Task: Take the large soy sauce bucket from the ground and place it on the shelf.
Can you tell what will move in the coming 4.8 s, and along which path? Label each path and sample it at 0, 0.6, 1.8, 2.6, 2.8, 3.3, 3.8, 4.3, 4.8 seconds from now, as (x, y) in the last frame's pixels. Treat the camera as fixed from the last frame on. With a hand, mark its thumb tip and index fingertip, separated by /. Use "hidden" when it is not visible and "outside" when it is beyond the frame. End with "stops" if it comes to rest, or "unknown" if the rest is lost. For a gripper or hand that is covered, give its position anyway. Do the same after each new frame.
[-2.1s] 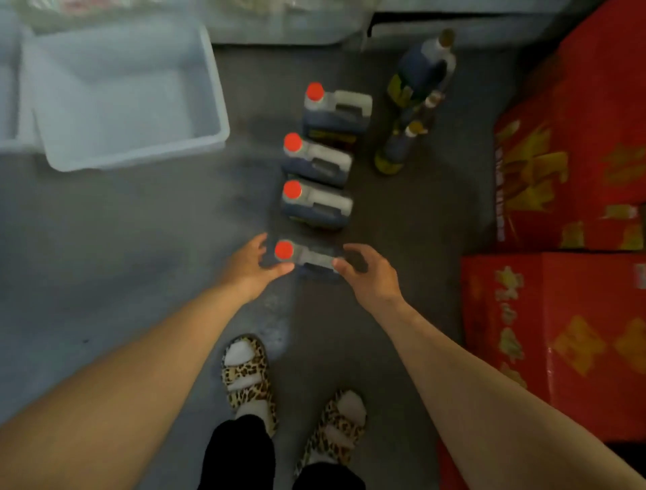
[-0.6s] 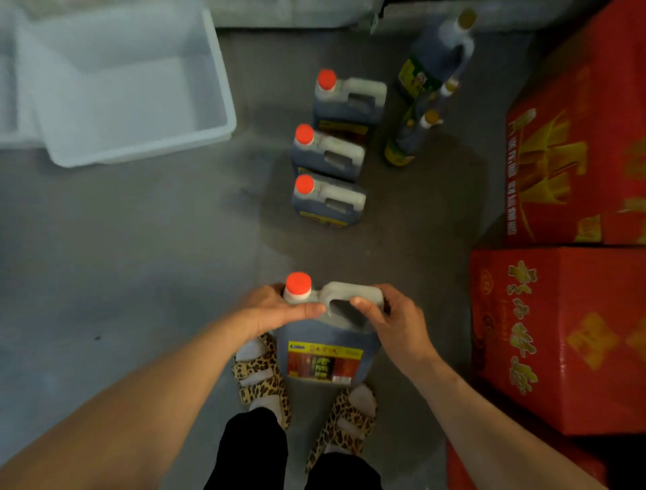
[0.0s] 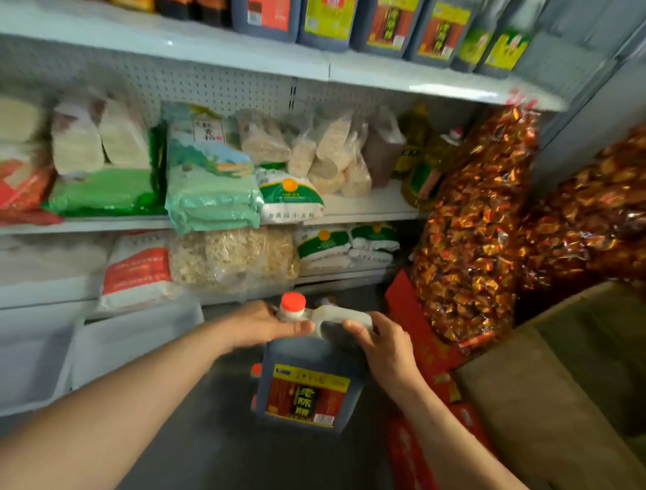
dark jug with red cap and red-yellow label: (310, 374) (401, 79) (403, 14) stops
left hand: (316, 325)/(299, 327) (401, 59)/(371, 51) (398, 5)/outside (398, 6)/outside (398, 5)/outside (396, 6)/outside (400, 5)/outside (399, 6)/outside (398, 4)/outside
right hand: (347, 320)/(358, 335) (436, 0)/(435, 42) outside outside outside outside outside (418, 19)/outside (420, 13)/outside

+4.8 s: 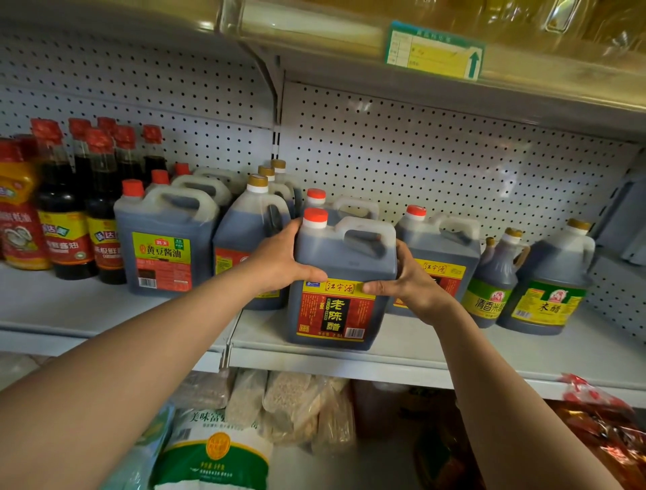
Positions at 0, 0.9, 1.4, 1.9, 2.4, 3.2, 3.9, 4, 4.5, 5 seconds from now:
left hand: (328, 276)/(309, 220) (327, 263)/(296, 206) (322, 271)/(293, 218) (193, 378)/(186, 293) outside outside outside outside outside outside
right hand: (360, 292)/(372, 248) (353, 275)/(371, 231) (353, 281)/(388, 237) (278, 389)/(321, 314) outside outside outside outside outside outside

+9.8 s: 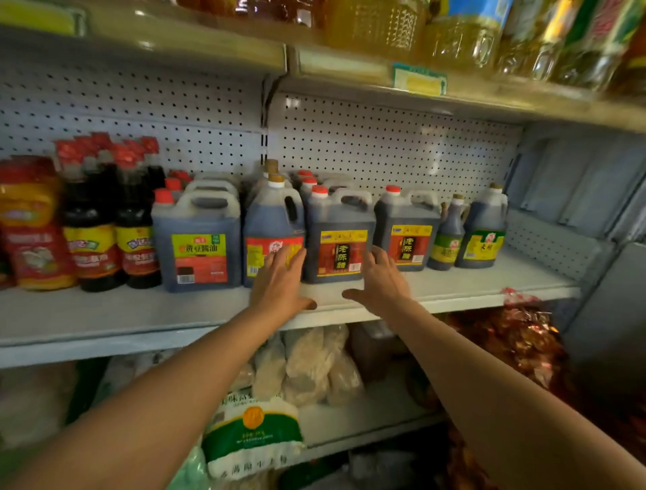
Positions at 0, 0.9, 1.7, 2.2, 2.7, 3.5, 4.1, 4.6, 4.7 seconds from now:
dark jug with red cap and red-yellow label: hidden outside outside outside outside outside (378, 371) (436, 247) (432, 244)
left hand: (316, 303)/(301, 247) outside outside outside outside outside (368, 364)/(341, 298) (436, 251)/(405, 209) (432, 248)/(402, 206)
right hand: (341, 293)/(363, 248) outside outside outside outside outside (412, 293)/(425, 315) (458, 201)/(456, 216) (454, 203)/(453, 216)

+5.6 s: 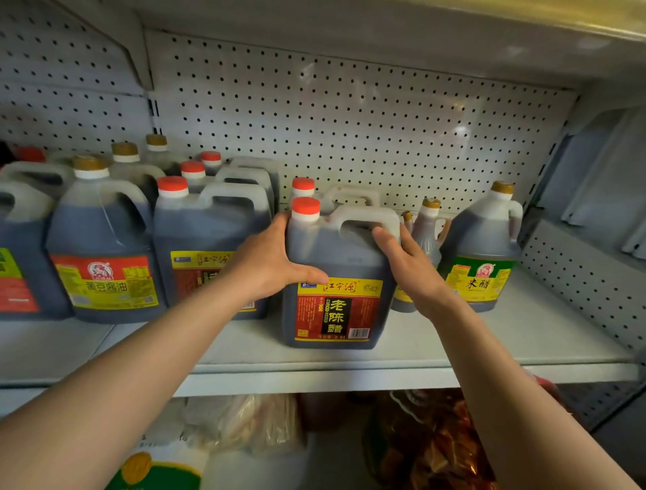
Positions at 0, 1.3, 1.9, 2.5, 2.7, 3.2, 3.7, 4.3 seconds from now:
dark jug with red cap and red-yellow label: (339, 280) (338, 280) (338, 281) (339, 283) (339, 282) (326, 269) (319, 254) (303, 259)
dark jug with red cap and red-yellow label: (337, 199) (337, 199) (337, 199) (337, 199) (337, 199) (327, 192) (320, 183) (259, 190)
left hand: (331, 279)/(303, 217) (330, 279)/(299, 213) (330, 281)/(302, 216) (329, 289)/(315, 184) (328, 287)/(315, 195) (315, 267)/(301, 178) (310, 255)/(295, 181) (211, 322)/(191, 232)
right hand: (377, 231)/(374, 224) (371, 235)/(368, 227) (375, 234)/(373, 228) (361, 291)/(384, 201) (362, 285)/(381, 205) (346, 269)/(365, 195) (340, 257)/(358, 188) (284, 324)/(321, 259)

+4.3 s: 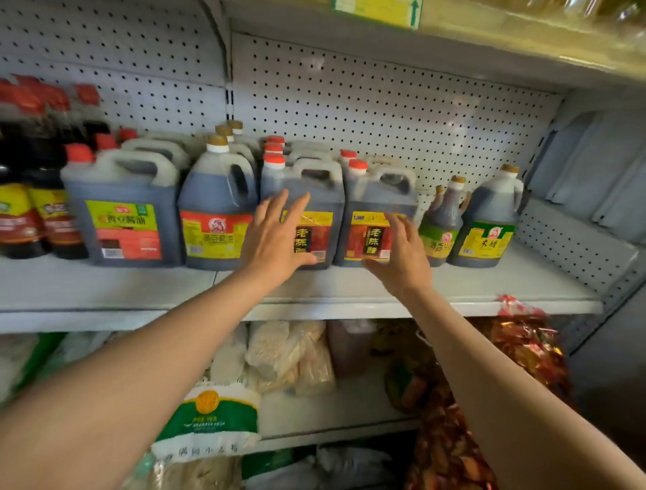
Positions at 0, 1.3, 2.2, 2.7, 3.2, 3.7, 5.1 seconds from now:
dark jug with red cap and red-yellow label: hidden outside outside outside outside outside (400, 237)
left hand: (316, 258)/(303, 192) outside outside outside outside outside (399, 236)/(375, 186)
right hand: (363, 263)/(390, 216) outside outside outside outside outside (423, 190)/(423, 202)

